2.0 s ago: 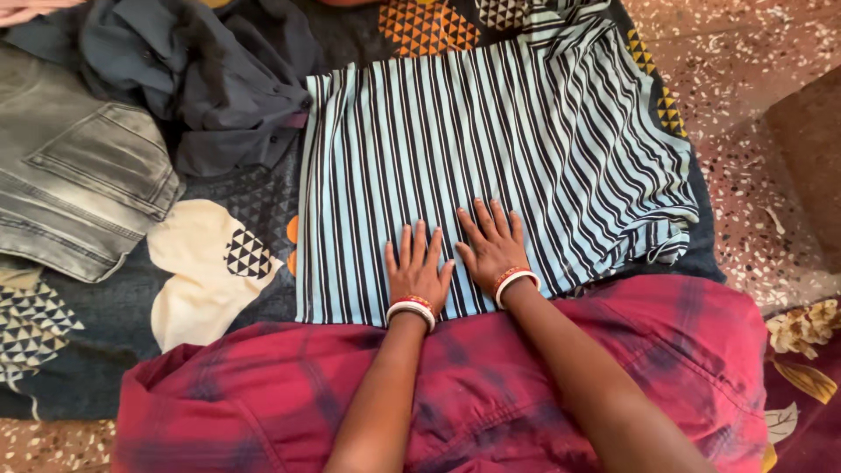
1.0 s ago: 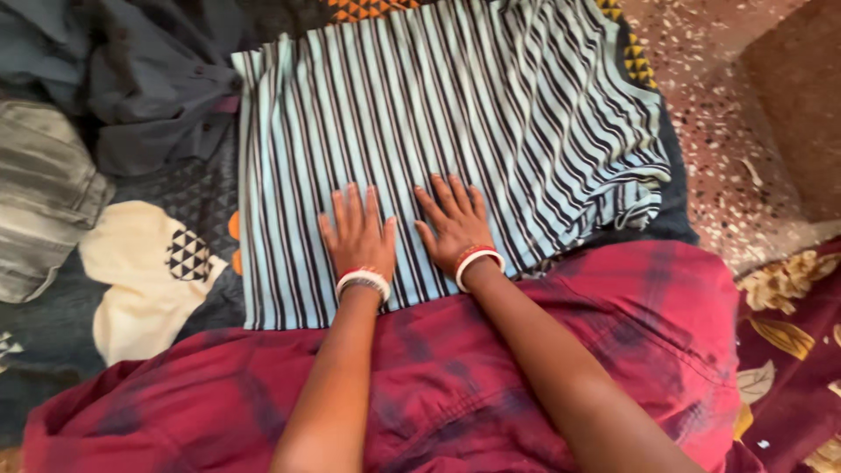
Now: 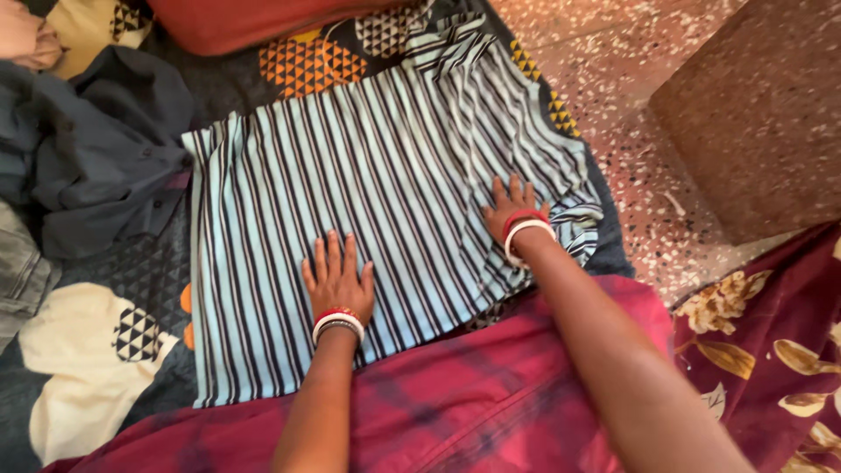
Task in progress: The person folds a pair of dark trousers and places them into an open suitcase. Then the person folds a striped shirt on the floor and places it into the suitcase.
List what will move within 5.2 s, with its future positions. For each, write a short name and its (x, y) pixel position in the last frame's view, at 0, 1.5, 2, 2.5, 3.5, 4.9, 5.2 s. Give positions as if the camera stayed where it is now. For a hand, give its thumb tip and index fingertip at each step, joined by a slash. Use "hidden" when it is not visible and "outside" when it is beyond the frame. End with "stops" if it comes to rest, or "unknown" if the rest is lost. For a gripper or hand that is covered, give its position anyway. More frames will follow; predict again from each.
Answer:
dark grey button-up shirt: (95, 151) (95, 151) (95, 151) (95, 151) (95, 151) (17, 154) (35, 157)
left hand: (367, 265)/(347, 235) (427, 251)/(405, 216) (424, 250)/(402, 215) (415, 254)/(401, 220) (316, 261)/(292, 229) (82, 214)/(74, 193) (190, 170)/(178, 178)
right hand: (489, 208)/(498, 185) (457, 206)/(463, 168) (528, 180)/(552, 158) (404, 223)/(403, 192) (313, 222)/(320, 187) stops

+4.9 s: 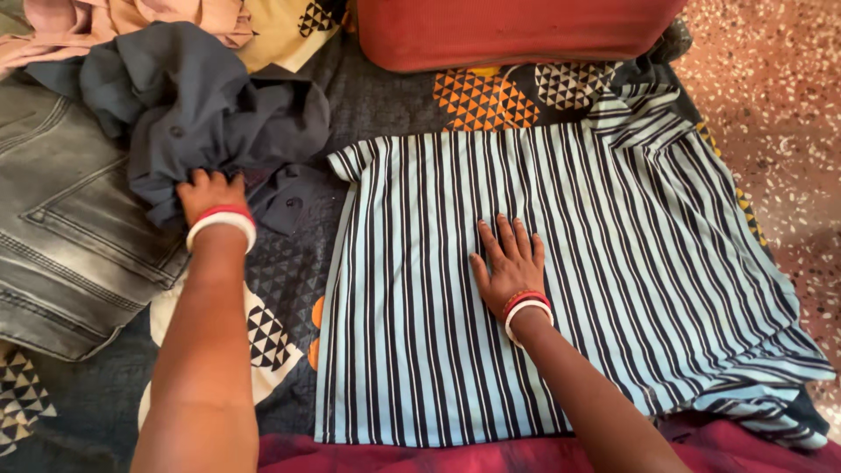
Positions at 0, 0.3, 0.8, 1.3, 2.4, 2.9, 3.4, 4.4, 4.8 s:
light blue and black striped shirt: (552, 282) (555, 280) (549, 279) (541, 279) (541, 279) (541, 279) (541, 279) (541, 279) (503, 264)
dark grey button-up shirt: (204, 125) (236, 147) stops
left hand: (239, 195)/(236, 173) (347, 174)/(330, 179) (321, 140)/(319, 134) (470, 227)/(454, 194) (463, 243)/(449, 211) (471, 244)/(454, 211) (465, 244)/(447, 213) (598, 200)/(578, 167) (600, 199)/(579, 168)

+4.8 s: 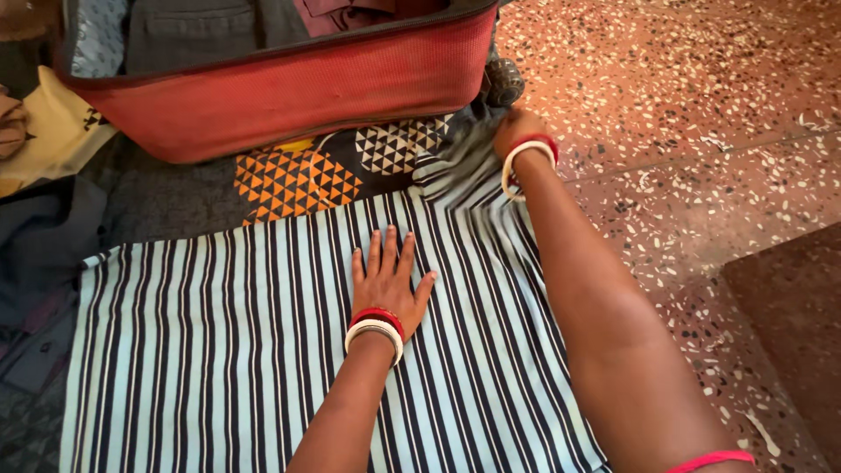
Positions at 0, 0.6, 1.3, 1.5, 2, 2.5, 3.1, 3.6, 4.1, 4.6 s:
light blue and black striped shirt: (348, 355) (355, 362) (353, 362) (354, 362) (360, 367) (360, 367) (360, 367) (360, 367) (360, 367) (353, 380)
left hand: (432, 270)/(410, 231) (426, 267)/(406, 228) (430, 266)/(405, 228) (430, 266)/(406, 228) (430, 267)/(405, 227) (432, 270)/(408, 229) (433, 271)/(406, 230) (432, 299)/(408, 259) (498, 388)/(480, 338) (471, 391)/(455, 341)
right hand: (500, 129)/(502, 126) (439, 283)/(435, 241) (570, 199)/(586, 196) (580, 198)/(600, 194) (445, 266)/(437, 228) (464, 223)/(459, 191) (533, 234)/(548, 199) (574, 323)/(585, 283) (578, 384)/(582, 338) (653, 393)/(679, 391)

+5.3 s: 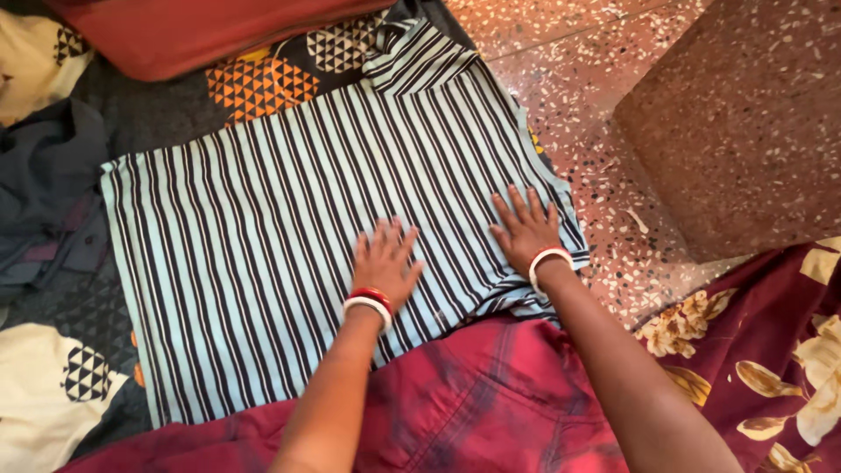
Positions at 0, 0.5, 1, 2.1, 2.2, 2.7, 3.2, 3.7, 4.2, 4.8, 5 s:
left hand: (422, 261)/(411, 226) (390, 280)/(373, 243) (320, 320)/(297, 284) (249, 356)/(216, 320) (249, 347)/(215, 317) (285, 318)/(262, 284) (294, 239)/(276, 208) (225, 199)/(189, 182) (205, 185)/(170, 172) (226, 171)/(201, 145) (165, 172)/(135, 144)
right hand: (494, 229)/(497, 195) (447, 248)/(453, 209) (494, 254)/(518, 223) (320, 379)/(313, 329) (306, 395)/(292, 348) (345, 280)/(352, 242) (320, 225)/(323, 190) (325, 197)/(325, 165) (374, 149)/(391, 124) (298, 162)/(308, 130) (297, 162)/(306, 131)

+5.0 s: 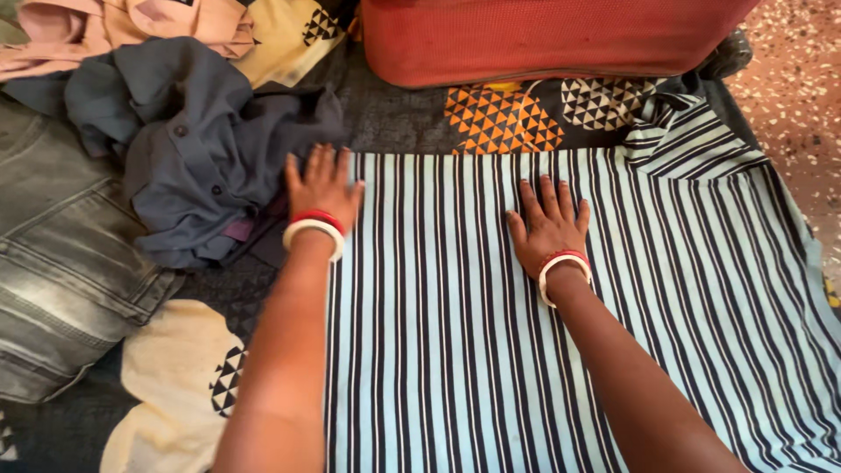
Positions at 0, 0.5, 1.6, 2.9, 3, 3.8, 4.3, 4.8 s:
light blue and black striped shirt: (562, 315) (562, 315) (562, 315) (543, 290) (538, 291) (549, 343) (558, 348) (569, 359)
left hand: (363, 184)/(344, 147) (396, 180)/(369, 144) (490, 204)/(482, 172) (473, 170)/(469, 150) (472, 165)/(470, 157) (494, 240)/(493, 229) (491, 230)/(496, 225) (511, 283)/(509, 274)
right hand: (513, 215)/(527, 182) (505, 212)/(518, 182) (505, 210)/(511, 178) (642, 141)/(638, 130) (654, 150)/(653, 140) (676, 275)/(680, 245) (736, 253)/(734, 237) (757, 296)/(749, 285)

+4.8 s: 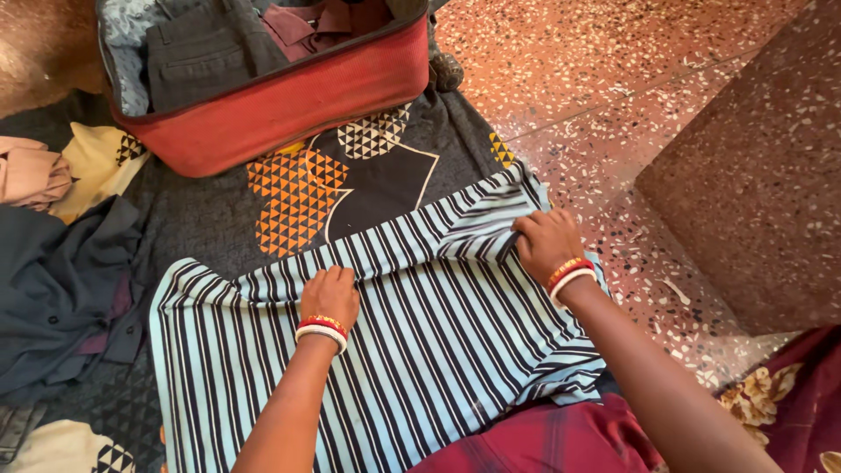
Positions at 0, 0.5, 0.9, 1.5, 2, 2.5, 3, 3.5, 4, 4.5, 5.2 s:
light blue and black striped shirt: (384, 335) (383, 333) (374, 327) (377, 331) (378, 340) (385, 344) (381, 347) (389, 353) (375, 357) (394, 355) (396, 356)
left hand: (351, 289)/(348, 282) (415, 254)/(409, 229) (435, 251)/(419, 219) (440, 253)/(420, 218) (481, 286)/(484, 275) (459, 308)/(466, 297) (407, 329)/(409, 304) (320, 325)/(330, 296) (275, 327)/(287, 301) (270, 326)/(279, 309) (211, 320)/(210, 314)
right hand: (522, 235)/(517, 228) (539, 218)/(531, 212) (528, 170)/(538, 174) (543, 203)/(553, 195) (522, 247)/(534, 242) (536, 265)/(552, 246) (475, 297)/(466, 291) (465, 311)/(449, 288) (449, 296)/(459, 295) (379, 307)/(373, 278) (373, 290)/(366, 286)

